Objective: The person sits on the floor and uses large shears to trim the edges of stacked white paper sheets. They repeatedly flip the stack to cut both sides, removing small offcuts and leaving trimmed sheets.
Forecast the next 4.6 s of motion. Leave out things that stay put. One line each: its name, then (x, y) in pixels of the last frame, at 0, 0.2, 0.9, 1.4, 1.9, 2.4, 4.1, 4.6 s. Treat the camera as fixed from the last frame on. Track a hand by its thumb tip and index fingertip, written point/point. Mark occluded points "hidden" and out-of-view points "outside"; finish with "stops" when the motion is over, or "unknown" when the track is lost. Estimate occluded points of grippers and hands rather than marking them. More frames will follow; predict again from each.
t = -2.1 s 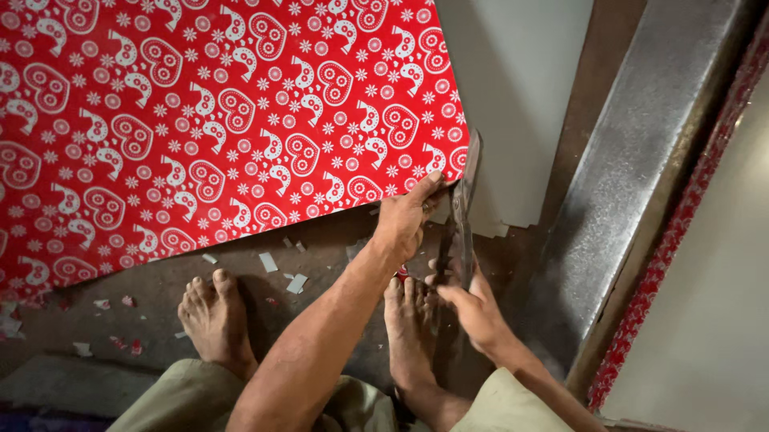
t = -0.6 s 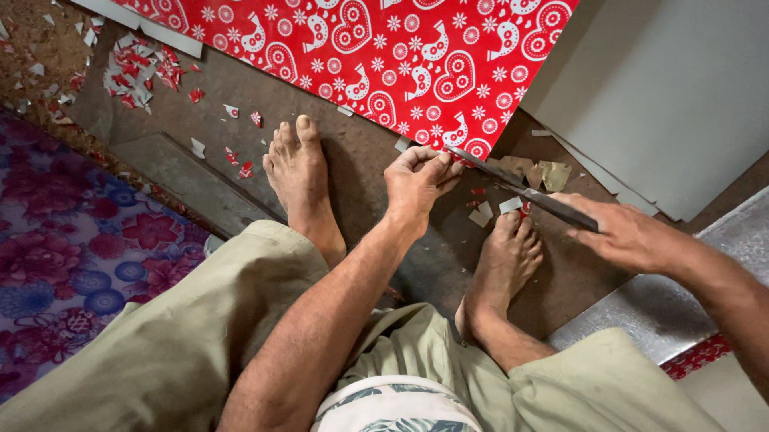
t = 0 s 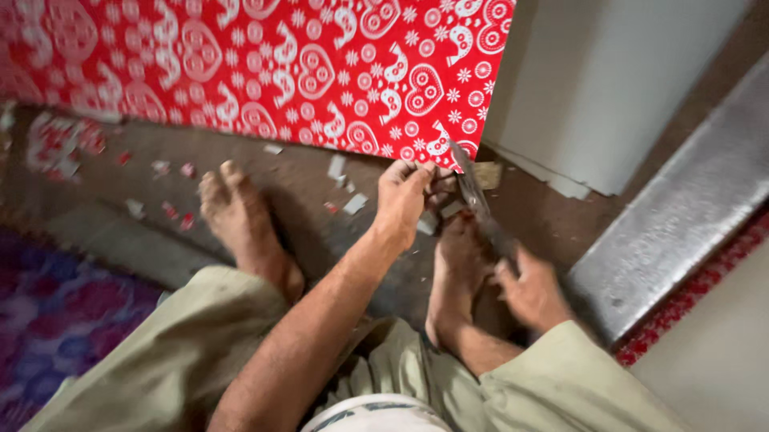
large metal shears: (483, 214) (519, 238) (617, 258) stops
red patterned sheet with white back: (276, 70) (281, 45) outside outside outside outside outside outside
small metal marking gauge: (487, 175) (487, 175) (487, 175) (487, 175) (487, 175) (661, 206) (542, 180) (564, 175)
left hand: (432, 159)/(434, 164) (467, 154)/(456, 157) (422, 134)/(427, 136) (360, 100)/(357, 104) (340, 196)/(346, 180) (334, 78)/(338, 94) (386, 124)/(391, 117) (419, 66)/(427, 71)
right hand: (499, 267)/(499, 246) (501, 303)/(500, 272) (493, 85)/(482, 82) (499, 121)/(493, 111) (505, 257)/(501, 233) (634, 199)/(653, 187) (537, 177)/(533, 169) (575, 165)/(571, 155)

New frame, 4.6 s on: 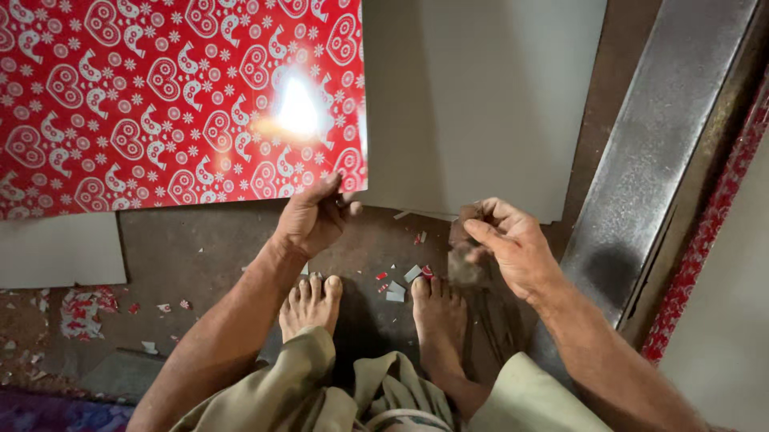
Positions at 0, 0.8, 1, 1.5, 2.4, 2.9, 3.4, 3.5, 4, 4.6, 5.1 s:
large metal shears: (495, 318) (495, 318) (495, 318) (495, 318) (495, 318) (495, 318) (495, 318) (495, 318) (484, 288) (502, 229) (493, 215)
red patterned sheet with white back: (180, 102) (208, 146) (208, 150) (205, 154) (254, 81) (312, 120) (292, 106) (276, 104) (280, 112) (283, 122) (277, 125)
small metal marking gauge: (469, 230) (444, 212) (427, 206) (476, 193) (441, 231) stops
left hand: (333, 176)/(340, 178) (385, 206)/(390, 204) (387, 207)/(393, 206) (389, 206)/(396, 206) (373, 165)/(383, 173) (442, 188)/(446, 190) (445, 193)/(444, 191) (445, 193)/(445, 192) (460, 188)/(459, 187) (460, 183)/(457, 178) (468, 185)/(465, 183)
right hand: (471, 222)/(467, 214) (462, 214)/(459, 205) (445, 209)/(431, 199) (420, 208)/(416, 198) (479, 227)/(483, 206) (516, 253)/(531, 235) (503, 341)/(510, 314) (490, 329)/(515, 304) (489, 342)/(502, 332) (476, 303)/(471, 268) (468, 285)/(469, 252)

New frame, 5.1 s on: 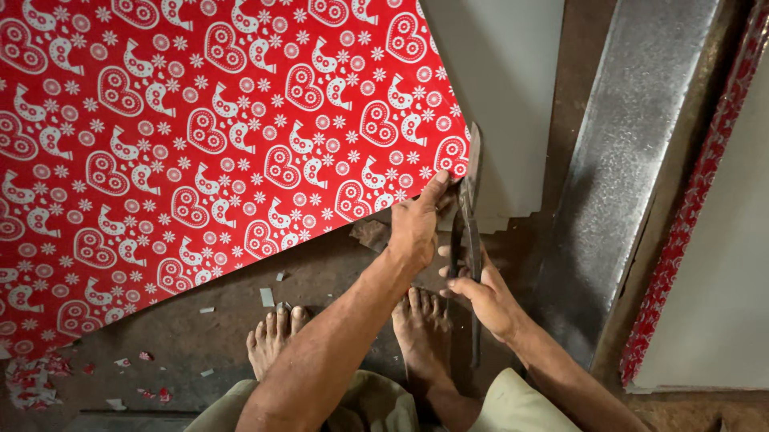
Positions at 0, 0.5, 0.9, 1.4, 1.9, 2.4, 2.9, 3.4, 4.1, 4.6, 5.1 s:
large metal shears: (467, 222) (466, 224) (462, 225) (468, 267) (389, 263) (373, 267) (380, 273) (453, 333) stops
red patterned sheet with white back: (210, 138) (210, 139) (205, 144) (177, 181) (230, 189) (254, 186) (217, 194) (156, 153) (167, 80) (70, 133) (122, 154)
small metal marking gauge: (413, 236) (413, 236) (413, 236) (413, 236) (413, 236) (413, 236) (413, 236) (413, 236) (413, 236) (413, 236) (403, 217)
left hand: (442, 175)/(439, 173) (444, 174)/(441, 172) (439, 175)/(432, 171) (346, 239)/(344, 240) (371, 240)/(376, 241) (379, 236)/(386, 238) (366, 235)/(373, 248) (323, 210)/(337, 219) (208, 229)/(147, 213) (257, 151)/(270, 145) (307, 179)/(328, 182)
right hand: (454, 283)/(452, 245) (452, 280)/(449, 259) (455, 279)/(450, 246) (522, 283)/(492, 251) (484, 250)/(440, 225) (477, 242)/(442, 221) (471, 258)/(443, 235) (478, 258)/(483, 227) (277, 130)/(233, 112) (186, 402)/(177, 382) (391, 222)/(399, 209)

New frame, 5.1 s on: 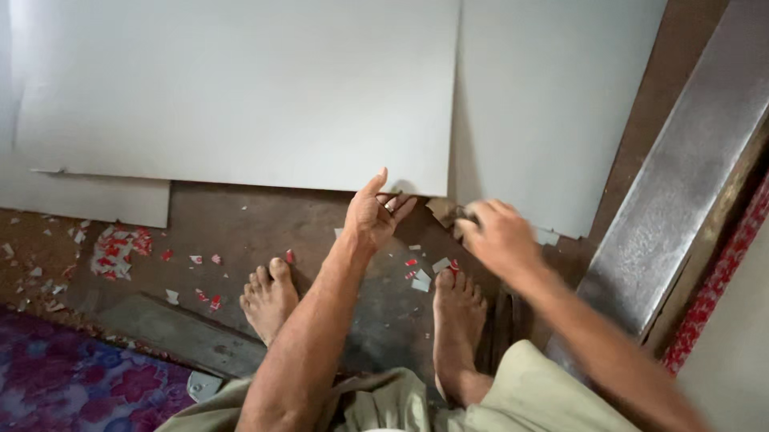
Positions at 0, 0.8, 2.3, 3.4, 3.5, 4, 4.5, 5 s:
large metal shears: (502, 322) (502, 322) (499, 327) (511, 234) (512, 234) (506, 239) (493, 297) (436, 241)
red patterned sheet with white back: (240, 94) (269, 107) (329, 96) (318, 99) (317, 100) (316, 102) (228, 140) (247, 162)
small metal marking gauge: (461, 216) (468, 206) (469, 262) stops
left hand: (380, 164)/(393, 175) (418, 194)/(424, 198) (473, 193)/(478, 199) (487, 192)/(493, 199) (487, 193)/(494, 200) (485, 193)/(493, 201) (356, 231)/(363, 235) (358, 237)/(363, 239)
right hand: (450, 217)/(459, 208) (475, 201)/(472, 194) (491, 371)/(515, 349) (481, 292)/(483, 260) (479, 290)/(482, 259) (476, 292)/(475, 271) (532, 333)/(510, 304) (489, 269)/(455, 244)

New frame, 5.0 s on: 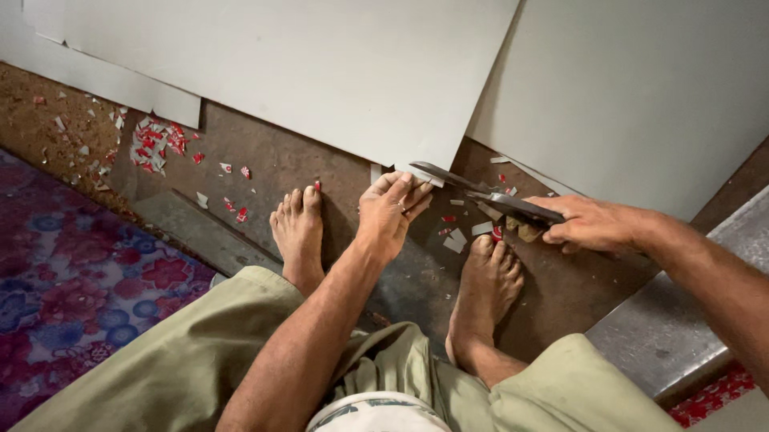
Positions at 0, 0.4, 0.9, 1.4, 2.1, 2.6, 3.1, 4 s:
large metal shears: (493, 198) (488, 203) (485, 200) (473, 217) hidden hidden (644, 267) (644, 267)
red patterned sheet with white back: (300, 66) (317, 90) (320, 92) (291, 61) outside outside outside outside
left hand: (406, 175)/(411, 178) (408, 176)/(413, 178) (430, 187)/(439, 192) (411, 178)/(410, 182) (543, 165)/(554, 184) (431, 134)/(381, 62) outside (290, 129)/(303, 148)
right hand: (544, 242)/(513, 204) (545, 249)/(520, 203) (552, 232)/(519, 207) (504, 257)/(496, 239) (504, 194)/(521, 174) outside unknown

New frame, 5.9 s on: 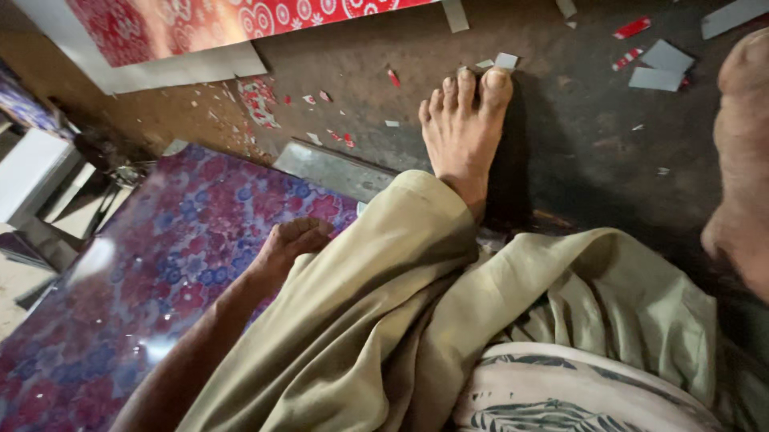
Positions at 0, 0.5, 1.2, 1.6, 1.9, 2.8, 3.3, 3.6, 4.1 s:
red patterned sheet with white back: (228, 22) (228, 22) (228, 22) (228, 22) (228, 22) outside outside outside outside
left hand: (486, 103)/(481, 89) (323, 167)/(330, 166) outside outside outside outside outside outside outside
right hand: (697, 94)/(703, 32) (728, 107)/(736, 42) outside outside outside outside outside unknown

